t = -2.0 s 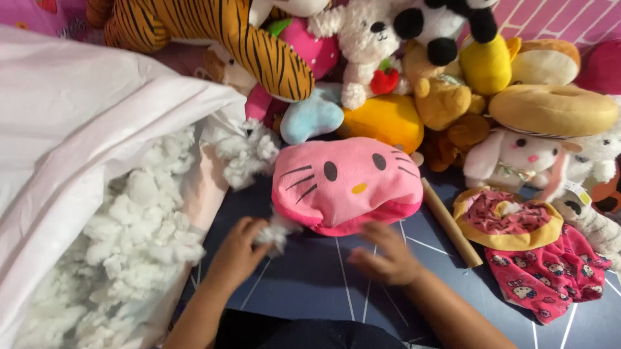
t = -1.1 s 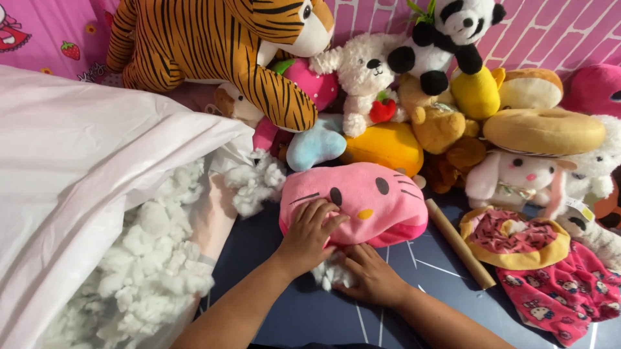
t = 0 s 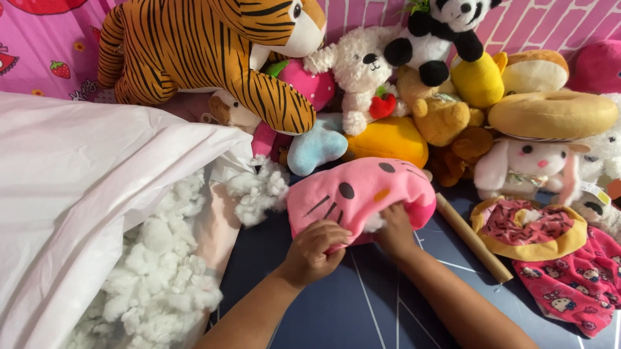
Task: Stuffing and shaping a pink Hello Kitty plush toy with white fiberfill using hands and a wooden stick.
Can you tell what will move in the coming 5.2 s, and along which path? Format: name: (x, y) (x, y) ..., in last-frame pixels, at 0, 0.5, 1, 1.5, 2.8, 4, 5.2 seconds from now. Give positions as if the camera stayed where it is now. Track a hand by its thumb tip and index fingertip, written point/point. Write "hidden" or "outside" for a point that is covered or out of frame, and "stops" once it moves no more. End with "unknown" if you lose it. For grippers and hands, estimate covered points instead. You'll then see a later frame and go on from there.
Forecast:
pink Hello Kitty plush cover: (357, 199) (343, 204) (347, 202) (345, 192) (347, 192) (347, 198) (359, 199)
large white fiberfill clump: (258, 193) (258, 193) (258, 193) (258, 193) (258, 193) (252, 191) (329, 214)
left hand: (342, 236)/(348, 241) (349, 249)/(350, 249) (330, 230)/(346, 211) (336, 217)/(347, 205) (323, 228)/(343, 210) (278, 196)/(282, 178) (325, 248)/(324, 224)
right hand: (359, 224)/(355, 216) (317, 205)/(317, 198) (320, 219)/(323, 213) (320, 210)/(326, 204) (336, 214)/(348, 208) (330, 235)/(321, 200) (346, 266)/(384, 196)

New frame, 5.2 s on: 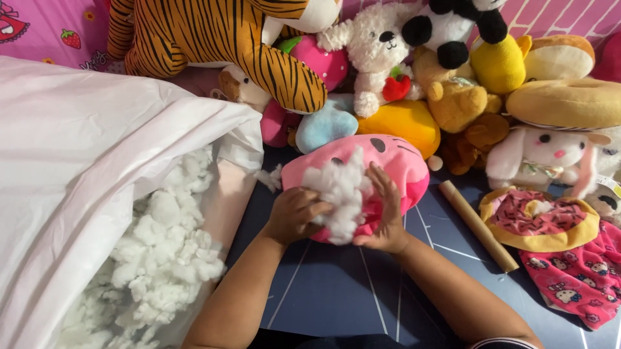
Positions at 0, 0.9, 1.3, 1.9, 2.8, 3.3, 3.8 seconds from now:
pink Hello Kitty plush cover: (369, 180) (355, 185) (358, 185) (358, 171) (355, 178) stops
large white fiberfill clump: (338, 194) (243, 171) (257, 176) stops
small white fiberfill tuft: hidden (386, 233) (395, 236) (354, 208) hidden hidden hidden
left hand: (332, 228)/(331, 205) (303, 168)/(291, 158) (340, 201)/(347, 206) (348, 199)/(354, 188) (341, 204)/(348, 181) stops
right hand: (353, 246)/(395, 178) (397, 246)/(387, 221) (393, 240)/(404, 229) (357, 217)/(355, 189) (358, 222)/(363, 199) unknown

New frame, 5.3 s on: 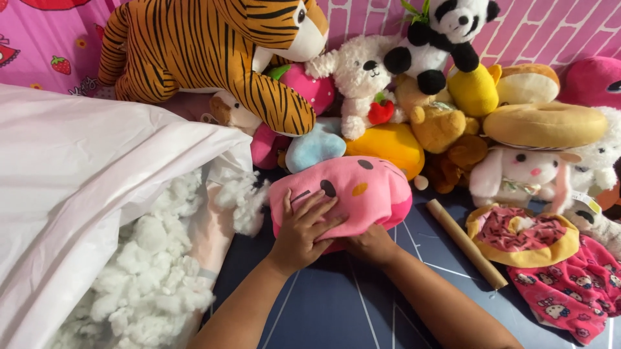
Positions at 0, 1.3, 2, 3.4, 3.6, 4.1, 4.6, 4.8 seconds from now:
pink Hello Kitty plush cover: (342, 199) (345, 199) (350, 203) (392, 204) (392, 207) (390, 208) (389, 211) (390, 215)
brown wooden stick: (466, 244) (466, 244) (445, 235) (488, 182) (466, 189) (486, 224) (429, 194) (492, 227)
left hand: (338, 237)/(346, 218) (334, 230)/(347, 212) (337, 226)/(345, 213) (328, 217)/(334, 217) (331, 213)/(339, 203) (338, 220)/(346, 207) (336, 217)/(332, 200) (337, 229)/(332, 216)
right hand: (340, 239)/(335, 230) (378, 277)/(378, 255) (419, 241)/(434, 216) (470, 186)/(484, 172) (453, 202)/(462, 186) (483, 212)/(480, 197) (407, 197)/(415, 180) (538, 231)/(570, 212)

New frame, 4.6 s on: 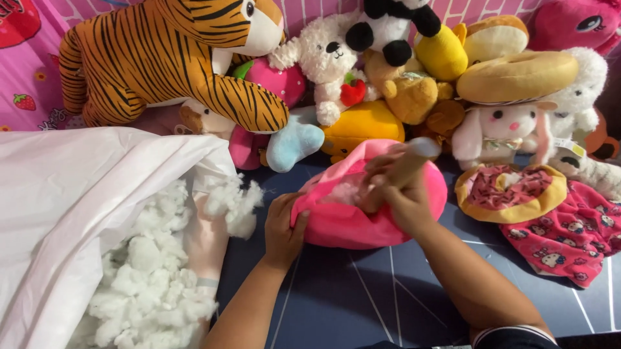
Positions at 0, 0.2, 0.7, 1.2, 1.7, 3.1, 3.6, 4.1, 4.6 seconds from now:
pink Hello Kitty plush cover: (364, 198) (364, 201) (357, 211) (352, 208) (355, 210) (361, 208) (362, 206) (360, 212) (358, 206)
brown wooden stick: (396, 176) (454, 202) (375, 207) (367, 210) (366, 205) (421, 181) (410, 206) (404, 214) (376, 219)
left hand: (313, 212)/(308, 195) (314, 223)/(308, 211) (317, 234)/(316, 222) (312, 227)/(306, 221) (320, 242)/(313, 230) (326, 245)/(315, 236) (331, 247)/(317, 238) (335, 254)/(318, 239) (335, 276)/(313, 200)
right hand: (379, 181)/(385, 163) (497, 200)/(525, 177) (380, 183)/(381, 187) (377, 194)/(390, 192) (357, 193)/(366, 189) (409, 171)/(418, 169) (421, 188)/(417, 189) (425, 198)/(440, 199) (381, 205)/(394, 207)

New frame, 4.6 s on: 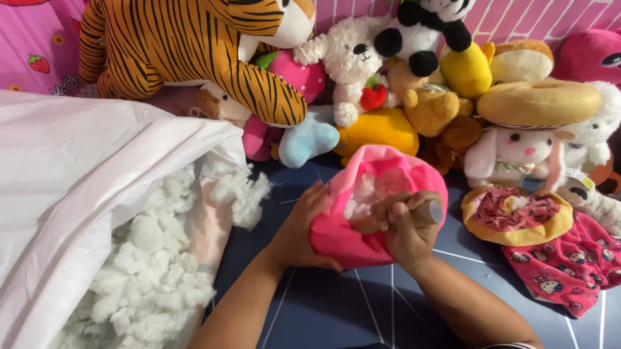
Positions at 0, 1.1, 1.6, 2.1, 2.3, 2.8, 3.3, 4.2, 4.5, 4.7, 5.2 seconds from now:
pink Hello Kitty plush cover: (376, 204) (381, 207) (384, 209) (386, 210) (387, 209) (390, 214) (392, 211) (387, 208) (389, 212) (386, 211) (375, 206)
brown wooden stick: (398, 217) (399, 201) (392, 197) (414, 181) (445, 199) (465, 202) (485, 195) (398, 213) (455, 212) (409, 193) (406, 190)
left hand: (345, 270)/(330, 193) (349, 236)/(354, 215) (349, 234)/(358, 221) (355, 237)/(355, 224) (352, 237)/(352, 223) (354, 238)/(348, 237) (354, 242)/(348, 238) (364, 257)/(352, 245) (365, 270)/(356, 249) (367, 264)/(354, 248) (364, 251)/(357, 250)
right hand: (399, 204)/(412, 207) (393, 189)/(406, 189) (374, 189)/(385, 184) (399, 175)/(405, 174) (449, 183)/(471, 183) (466, 195)/(480, 190) (498, 185)/(504, 188) (375, 206)/(384, 206) (459, 207)/(457, 215) (400, 186)/(414, 184) (397, 186)/(406, 182)

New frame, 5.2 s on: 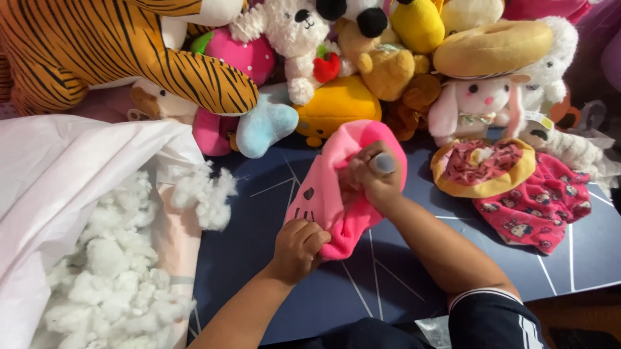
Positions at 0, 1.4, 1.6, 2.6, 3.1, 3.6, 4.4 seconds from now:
brown wooden stick: (371, 171) (390, 165) (382, 172) (374, 194) (370, 205) (375, 206) (364, 216)
left hand: (336, 239)/(328, 240) (337, 244)/(328, 241) (334, 250)/(324, 239) (335, 254)/(319, 237) (336, 251)/(316, 239) (335, 247)/(312, 238) (332, 245)/(312, 239)
right hand: (361, 168)/(369, 163) (390, 160)/(396, 161) (367, 166)/(366, 170) (362, 186)/(378, 186) (367, 195)/(380, 193) (376, 196)/(389, 195) (342, 222)/(354, 219)

